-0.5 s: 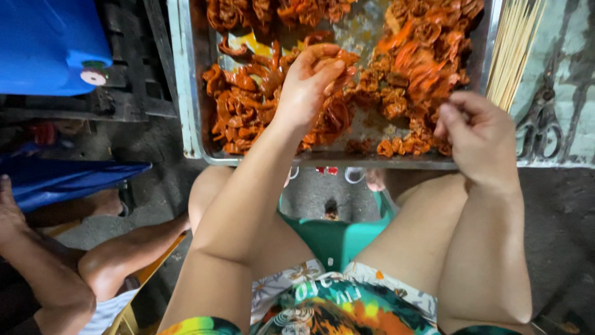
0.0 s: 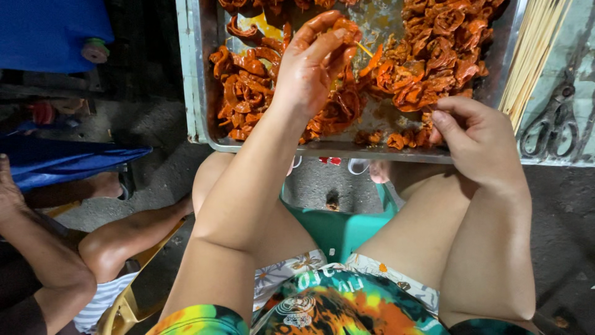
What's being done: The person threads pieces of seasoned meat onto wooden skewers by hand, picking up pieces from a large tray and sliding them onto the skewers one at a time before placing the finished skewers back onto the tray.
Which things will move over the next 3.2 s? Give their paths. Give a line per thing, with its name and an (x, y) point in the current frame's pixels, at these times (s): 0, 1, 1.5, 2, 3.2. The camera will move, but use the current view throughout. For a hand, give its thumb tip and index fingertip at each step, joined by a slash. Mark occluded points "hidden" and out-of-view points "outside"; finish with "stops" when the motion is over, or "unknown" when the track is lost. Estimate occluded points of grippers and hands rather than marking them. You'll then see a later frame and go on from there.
orange seasoned meat piece: (348, 33) (368, 49) (372, 48) (365, 49) (369, 57)
orange seasoned meat piece: hidden (331, 34) (344, 25) (333, 19) (342, 40)
left hand: (337, 35)/(334, 19) (344, 50)/(345, 42) (337, 39)/(334, 21) (333, 38)/(328, 27) (333, 43)/(342, 33)

